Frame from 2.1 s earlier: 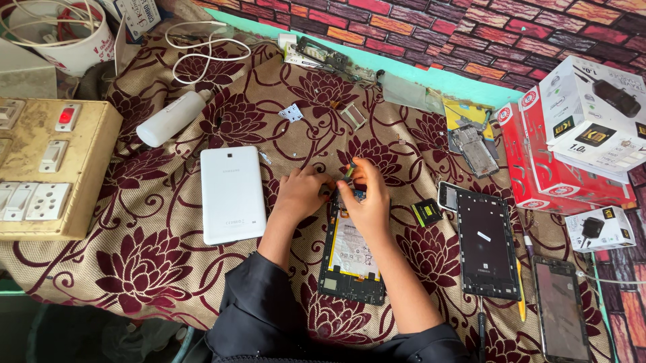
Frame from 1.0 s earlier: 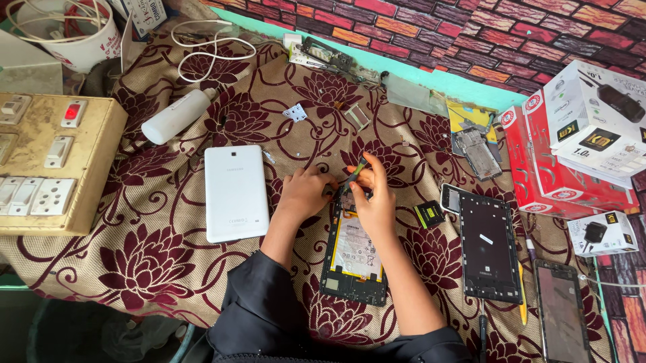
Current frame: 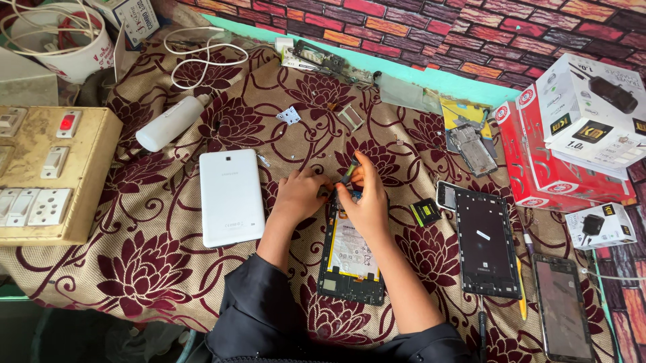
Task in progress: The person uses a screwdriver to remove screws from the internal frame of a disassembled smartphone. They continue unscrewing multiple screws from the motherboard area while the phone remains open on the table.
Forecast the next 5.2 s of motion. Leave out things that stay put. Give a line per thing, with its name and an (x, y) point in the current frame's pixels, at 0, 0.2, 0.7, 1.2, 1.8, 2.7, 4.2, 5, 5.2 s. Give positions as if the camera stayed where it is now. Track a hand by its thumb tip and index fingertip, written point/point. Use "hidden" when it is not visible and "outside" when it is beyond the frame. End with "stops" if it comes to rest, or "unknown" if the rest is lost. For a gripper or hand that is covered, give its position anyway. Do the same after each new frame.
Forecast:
green-handled precision screwdriver: (346, 176) (347, 177) (346, 178) (350, 175) (380, 168) (398, 164) (401, 167) (364, 181) (357, 183)
left hand: (323, 202)/(329, 188) (323, 202)/(329, 187) (326, 204)/(329, 190) (328, 204)/(329, 192) (328, 197)/(331, 190) (360, 172)/(361, 165) (357, 169)/(363, 164) (321, 202)/(325, 184) (323, 205)/(326, 185)
right hand: (339, 187)/(358, 154) (339, 183)/(358, 154) (337, 186)/(358, 160) (347, 183)/(365, 154) (381, 170)/(410, 151) (402, 164)/(430, 155) (403, 167)/(431, 159) (364, 181)/(390, 160) (350, 188)/(370, 165)

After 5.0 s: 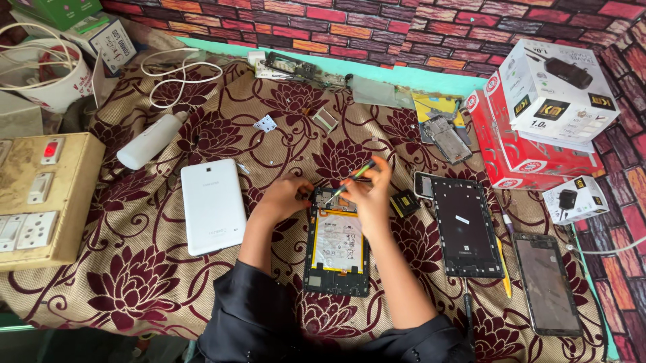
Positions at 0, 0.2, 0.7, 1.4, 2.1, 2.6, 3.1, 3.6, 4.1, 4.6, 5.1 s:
green-handled precision screwdriver: (348, 182) (341, 183) (337, 188) (326, 190) (329, 186) (330, 186) (330, 185) (331, 185) (326, 188) (323, 188) (327, 184)
left hand: (309, 206)/(312, 188) (312, 209)/(313, 189) (316, 209)/(318, 189) (313, 208)/(314, 187) (327, 199)/(332, 192) (328, 201)/(316, 193) (306, 203)/(308, 196) (308, 203)/(310, 197) (305, 202)/(308, 195) (309, 201)/(309, 194) (304, 197)/(308, 191)
right hand: (348, 181)/(372, 158) (335, 190)/(351, 165) (335, 194)/(349, 170) (320, 197)/(334, 173) (328, 194)/(337, 168) (324, 193)/(336, 168) (329, 191)/(335, 167) (324, 189)/(338, 169) (323, 197)/(330, 173) (317, 193)/(330, 173) (316, 196)/(331, 168)

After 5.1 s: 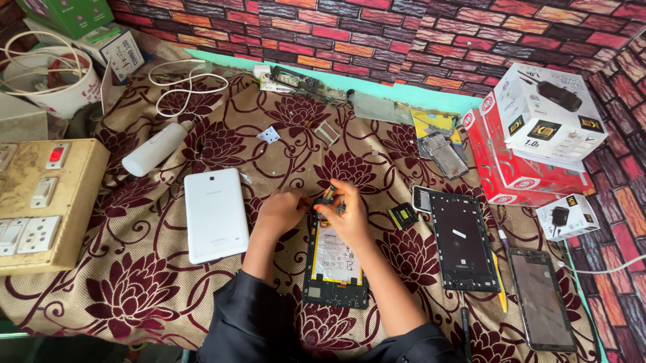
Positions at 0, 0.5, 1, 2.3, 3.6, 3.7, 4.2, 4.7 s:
green-handled precision screwdriver: (327, 196) (341, 192) (347, 193) (356, 193) stops
left hand: (303, 208)/(307, 202) (307, 211)/(306, 204) (321, 227)/(313, 213) (318, 217)/(323, 214) (312, 228)/(306, 218) (312, 229)/(309, 221) (310, 222)/(312, 221) (317, 231)/(315, 227)
right hand: (316, 207)/(331, 180) (339, 195)/(353, 171) (347, 196)/(363, 174) (357, 192)/(375, 170) stops

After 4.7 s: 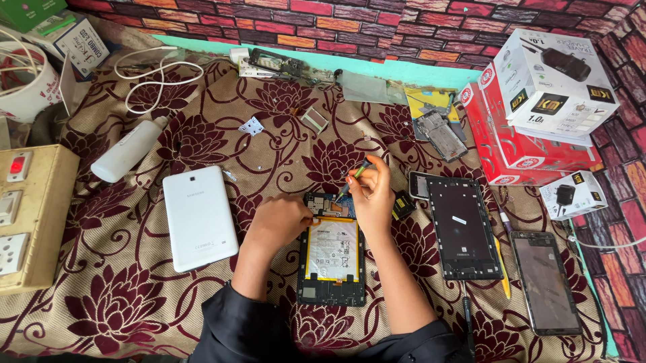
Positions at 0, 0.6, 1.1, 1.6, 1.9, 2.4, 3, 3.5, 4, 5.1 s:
green-handled precision screwdriver: (351, 180) (353, 179) (373, 181) (376, 180) (376, 179) (386, 175) (373, 189) (387, 201) (390, 200) (341, 184)
left hand: (312, 222)/(309, 219) (311, 219)/(304, 211) (317, 203)/(305, 187) (317, 211)/(307, 189) (318, 210)/(308, 189) (317, 209)/(303, 192) (311, 198)/(299, 186) (305, 199)/(308, 187) (305, 195)/(308, 187) (302, 199)/(299, 190)
right hand: (351, 179)/(369, 155) (352, 179)/(369, 155) (375, 174)/(392, 153) (376, 175)/(394, 155) (375, 175)/(392, 156) (385, 179)/(392, 162) (370, 193)/(366, 185) (382, 185)/(378, 180) (385, 185)/(381, 180) (346, 182)/(358, 167)

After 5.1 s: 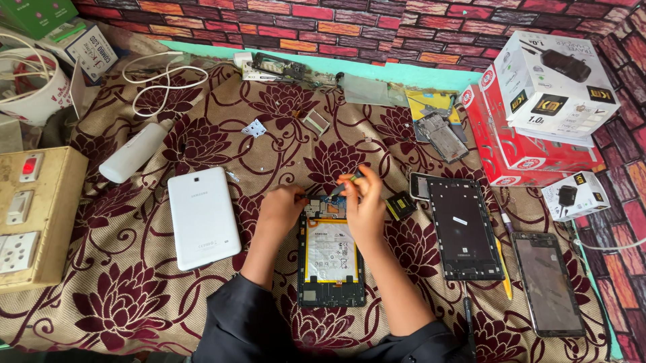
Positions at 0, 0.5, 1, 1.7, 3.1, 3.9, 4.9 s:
green-handled precision screwdriver: (343, 186) (337, 188) (337, 188) (330, 185) (332, 183) (330, 184) (336, 182)
left hand: (305, 201)/(302, 192) (309, 203)/(303, 192) (309, 202)/(304, 193) (304, 208)/(300, 201) (310, 216)/(300, 202) stops
right hand: (348, 184)/(360, 168) (344, 185)/(352, 171) (344, 186)/(352, 172) (327, 186)/(335, 169) (324, 188)/(339, 163) (325, 189)/(332, 162) (328, 194)/(345, 167)

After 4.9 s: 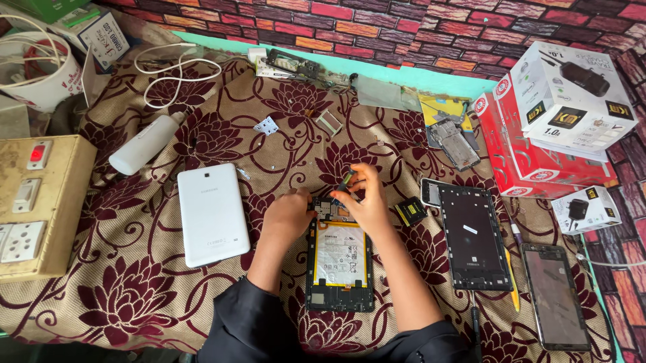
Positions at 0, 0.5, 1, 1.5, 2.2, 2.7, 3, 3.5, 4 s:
left hand: (314, 215)/(305, 202) (327, 196)/(326, 180) (333, 193)/(325, 186) (294, 179)/(293, 175) (303, 189)/(304, 189) (307, 191)/(303, 190) stops
right hand: (334, 195)/(353, 168) (338, 188)/(342, 168) (331, 192)/(343, 173) (344, 185)/(351, 166) (336, 192)/(360, 165) (331, 189)/(347, 165) (333, 194)/(351, 167) (334, 193)/(352, 167) (332, 187)/(349, 166)

